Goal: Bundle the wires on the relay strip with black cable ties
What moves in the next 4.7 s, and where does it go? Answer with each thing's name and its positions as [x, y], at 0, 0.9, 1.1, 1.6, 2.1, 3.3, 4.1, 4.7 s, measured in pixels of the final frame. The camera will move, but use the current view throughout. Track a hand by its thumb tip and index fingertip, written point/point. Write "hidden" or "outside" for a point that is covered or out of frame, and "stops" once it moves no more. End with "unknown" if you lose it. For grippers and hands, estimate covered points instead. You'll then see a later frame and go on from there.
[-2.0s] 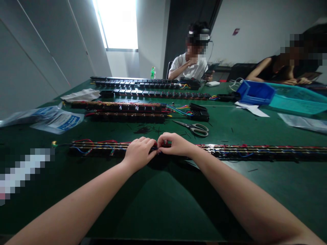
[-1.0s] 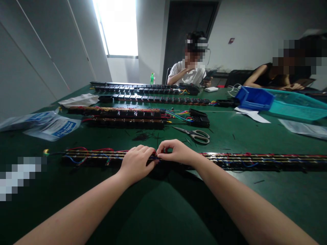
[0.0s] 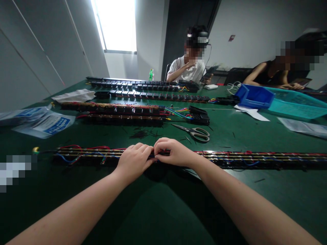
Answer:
black cable tie: [154, 156] [155, 153] [155, 153] [157, 152] [157, 154] [157, 146] [155, 150] [155, 147]
right hand: [157, 157]/[157, 158] [158, 152]/[157, 152] [158, 152]/[157, 153] [157, 151]/[159, 153] [159, 156]/[159, 155] [160, 153]/[162, 154] [156, 155]/[159, 156] [160, 136]/[161, 146]

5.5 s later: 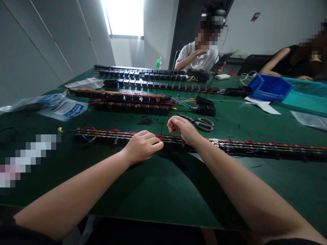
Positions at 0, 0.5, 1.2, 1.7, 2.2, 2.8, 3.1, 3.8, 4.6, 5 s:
left hand: [157, 145]/[159, 145] [155, 136]/[155, 134] [155, 136]/[154, 136] [155, 136]/[154, 135] [150, 135]/[154, 134] [157, 140]/[157, 135] [168, 157]/[174, 154] [180, 161]/[186, 158] [173, 161]/[179, 155] [169, 157]/[171, 158]
right hand: [172, 119]/[169, 126] [163, 132]/[164, 135] [157, 145]/[157, 136] [158, 138]/[156, 137] [165, 133]/[156, 135] [177, 140]/[173, 128] [181, 146]/[177, 138] [178, 143]/[178, 138] stops

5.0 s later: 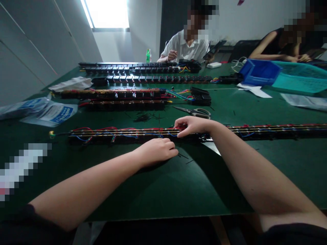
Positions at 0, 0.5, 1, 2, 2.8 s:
clear plastic cable tie bag with blue label: [53, 114] [53, 114] [53, 114] hidden [61, 95]
left hand: [170, 151]/[172, 152] [149, 124]/[154, 121] [71, 106]/[65, 100] unknown
right hand: [178, 137]/[178, 131] [178, 136]/[177, 131] [177, 135]/[176, 130] [177, 135]/[177, 130] [170, 118]/[169, 115]

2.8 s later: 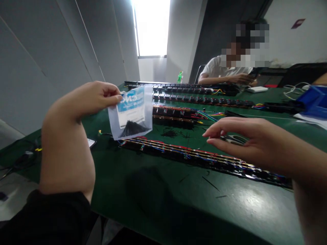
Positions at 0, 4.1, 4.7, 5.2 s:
clear plastic cable tie bag with blue label: [132, 112] [138, 149] [138, 124] [142, 105]
bunch of black cable ties: [134, 129] hidden [154, 176] [156, 174]
left hand: [121, 99]/[121, 100] [128, 126]/[126, 128] [122, 105]/[122, 104] [120, 95]/[118, 96]

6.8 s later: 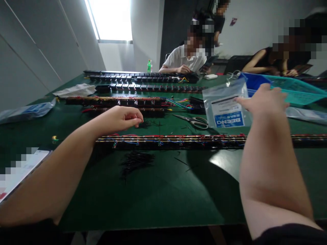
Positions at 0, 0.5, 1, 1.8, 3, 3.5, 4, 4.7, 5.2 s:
clear plastic cable tie bag with blue label: [226, 105] [229, 121] stops
bunch of black cable ties: [136, 161] [136, 161] [142, 160] [154, 168] [150, 165] stops
black cable tie: hidden hidden hidden hidden [156, 153] [156, 152] [148, 133] [155, 134] [156, 136]
left hand: [141, 121]/[141, 122] [146, 141]/[144, 135] [140, 174]/[147, 151] [149, 176]/[158, 159] [152, 154]/[153, 156] [150, 152]/[151, 153] [140, 130]/[143, 131] [153, 137]/[154, 133] [151, 135]/[154, 135]
right hand: [233, 94]/[263, 83] [163, 151]/[163, 137] [157, 147]/[163, 137] [158, 144]/[164, 137] [158, 144]/[163, 137] [158, 144]/[164, 137] [158, 140]/[161, 126] [156, 135]/[157, 138] [156, 136]/[155, 137]

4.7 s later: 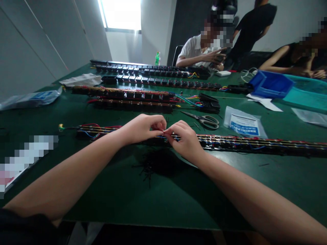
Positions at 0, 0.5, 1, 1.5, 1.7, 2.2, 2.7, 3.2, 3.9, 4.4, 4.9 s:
black cable tie: [164, 131] [164, 133] [160, 130] [144, 120] [140, 119] [139, 119] [139, 120] [145, 128] stops
left hand: [161, 134]/[163, 130] [160, 132]/[163, 133] [152, 128]/[158, 129] [138, 120]/[140, 122] [135, 119]/[136, 120] [135, 117]/[135, 118] [137, 119]/[136, 119] [142, 127]/[142, 129] [143, 129]/[143, 130] [142, 129]/[142, 130] [142, 129]/[144, 127]
right hand: [165, 133]/[166, 136] [165, 133]/[164, 135] [166, 133]/[162, 131] [175, 126]/[175, 124] [176, 126]/[176, 126] [175, 127]/[176, 126] [174, 127]/[174, 126] [150, 134]/[146, 134] [144, 144]/[143, 144] [144, 140]/[145, 141] [145, 138]/[146, 139]

